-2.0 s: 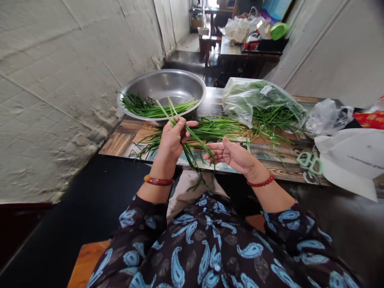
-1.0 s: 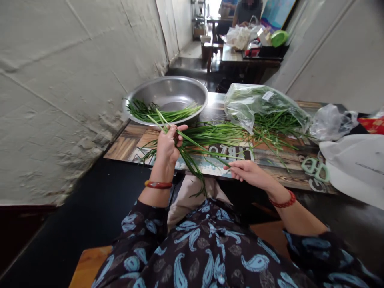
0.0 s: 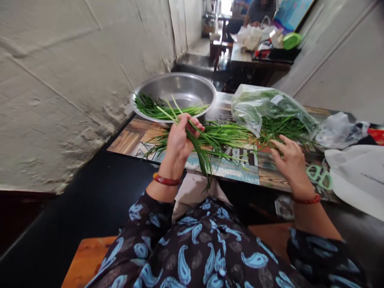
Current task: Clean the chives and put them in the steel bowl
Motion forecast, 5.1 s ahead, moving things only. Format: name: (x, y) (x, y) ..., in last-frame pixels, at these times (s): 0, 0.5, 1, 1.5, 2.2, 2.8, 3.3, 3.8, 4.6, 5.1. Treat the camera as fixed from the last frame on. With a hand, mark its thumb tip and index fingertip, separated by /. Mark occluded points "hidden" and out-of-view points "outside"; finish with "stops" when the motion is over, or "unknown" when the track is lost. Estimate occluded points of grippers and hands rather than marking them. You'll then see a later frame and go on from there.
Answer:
bunch of green chives: (195, 138) (194, 136) (186, 139) (186, 138) (171, 82) (174, 111) hidden hidden hidden hidden
left hand: (188, 112)/(190, 120) (171, 93)/(179, 99) (164, 100)/(165, 112) (165, 98)/(166, 107) (169, 2)/(172, 30) (193, 110)/(193, 103) unknown
right hand: (273, 151)/(271, 144) (229, 145)/(201, 160) (220, 178)/(213, 181) (239, 171)/(230, 170) (262, 144)/(261, 137) (259, 145)/(263, 135) (261, 144)/(265, 134) (263, 143)/(265, 134) (231, 158)/(226, 153) (233, 154)/(228, 149)

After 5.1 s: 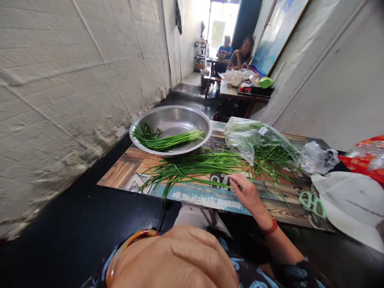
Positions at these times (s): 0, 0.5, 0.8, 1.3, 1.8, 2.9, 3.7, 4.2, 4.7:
bunch of green chives: hidden hidden hidden hidden (211, 159) (207, 158) (213, 149) (215, 158) (212, 161)
right hand: (232, 182)/(227, 177) (232, 186)/(227, 180) (233, 187)/(229, 184) (236, 179)/(233, 178) (235, 155)/(233, 156) (251, 147)/(248, 147) (241, 157)/(217, 162) (241, 174)/(225, 171) (234, 186)/(223, 188)

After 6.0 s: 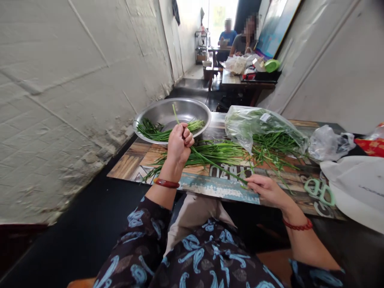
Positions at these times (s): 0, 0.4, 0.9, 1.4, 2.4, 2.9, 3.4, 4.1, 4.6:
bunch of green chives: (197, 152) (184, 155) (176, 159) (192, 173) (185, 171) (201, 172) (203, 173) (211, 175) (207, 159)
left hand: (184, 123)/(186, 126) (179, 127)/(182, 131) (185, 146)/(190, 146) (209, 167)/(207, 172) (203, 159)/(205, 161) (223, 168)/(221, 176) (225, 169)/(224, 178) (230, 162)/(227, 171) (191, 121)/(199, 130)
right hand: (247, 184)/(242, 184) (256, 180)/(250, 179) (257, 168)/(251, 163) (232, 162)/(232, 161) (241, 159)/(242, 157) (238, 162)/(240, 159) (230, 167)/(228, 165) (261, 155)/(253, 163) (234, 160)/(208, 177)

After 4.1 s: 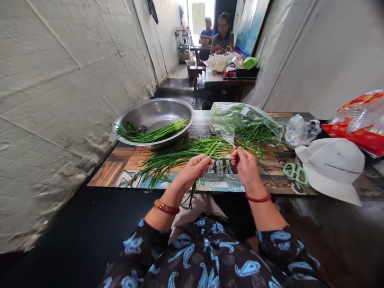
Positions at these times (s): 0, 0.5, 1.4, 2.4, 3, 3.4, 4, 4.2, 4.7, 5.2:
bunch of green chives: (195, 172) (189, 156) (167, 155) (147, 160) (179, 170) (175, 166) (191, 166) (192, 166) (189, 178) (192, 178)
left hand: (211, 157)/(210, 166) (169, 120)/(177, 128) (140, 122)/(146, 133) (151, 128)/(157, 132) (195, 158)/(196, 162) (190, 151)/(194, 152) (210, 161)/(207, 163) (207, 166)/(205, 167) (205, 171)/(206, 173) (207, 174)/(207, 175)
right hand: (240, 147)/(235, 155) (215, 154)/(191, 173) (214, 188)/(208, 188) (242, 162)/(237, 156) (225, 152)/(224, 152) (229, 147)/(228, 152) (226, 153)/(223, 159) (233, 149)/(227, 155) (226, 157)/(225, 164) (228, 158)/(228, 164)

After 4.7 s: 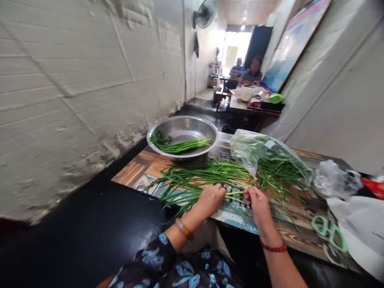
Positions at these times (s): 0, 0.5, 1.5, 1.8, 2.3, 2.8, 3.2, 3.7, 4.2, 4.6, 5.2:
bunch of green chives: (204, 197) (206, 198) (206, 199) (205, 198) (205, 192) (204, 179) (222, 163) (243, 178) (232, 176) (228, 177) (226, 182)
left hand: (221, 195)/(221, 196) (223, 198)/(223, 199) (222, 197)/(223, 199) (222, 197)/(223, 198) (222, 193)/(222, 193) (224, 173)/(221, 178) (234, 140)/(229, 146) (270, 159)/(258, 166) (257, 161)/(246, 165) (253, 161)/(243, 167) (246, 172)/(236, 175)
right hand: (248, 186)/(244, 192) (250, 188)/(248, 194) (249, 187)/(247, 194) (249, 186)/(247, 193) (251, 183)/(247, 191) (251, 183)/(246, 190) (251, 184)/(245, 191) (274, 159)/(259, 158) (267, 144)/(260, 152) (270, 143)/(256, 143) (248, 160)/(244, 163)

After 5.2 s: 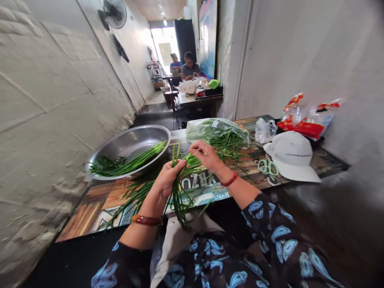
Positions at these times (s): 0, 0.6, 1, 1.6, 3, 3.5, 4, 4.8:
bunch of green chives: (178, 178) (166, 156) (168, 156) (145, 155) (166, 183) (168, 183) (170, 186) (178, 178)
left hand: (188, 161)/(186, 167) (153, 125)/(152, 132) (161, 132)/(159, 138) (124, 138)/(123, 140) (179, 176)/(176, 185) (183, 176)/(183, 182) (181, 182)/(184, 181) (185, 179)/(189, 176)
right hand: (188, 151)/(188, 154) (212, 151)/(210, 147) (195, 142)/(189, 143) (208, 163)/(208, 165) (185, 164)/(187, 165) (191, 162)/(193, 162) (217, 150)/(217, 153) (203, 157)/(203, 161)

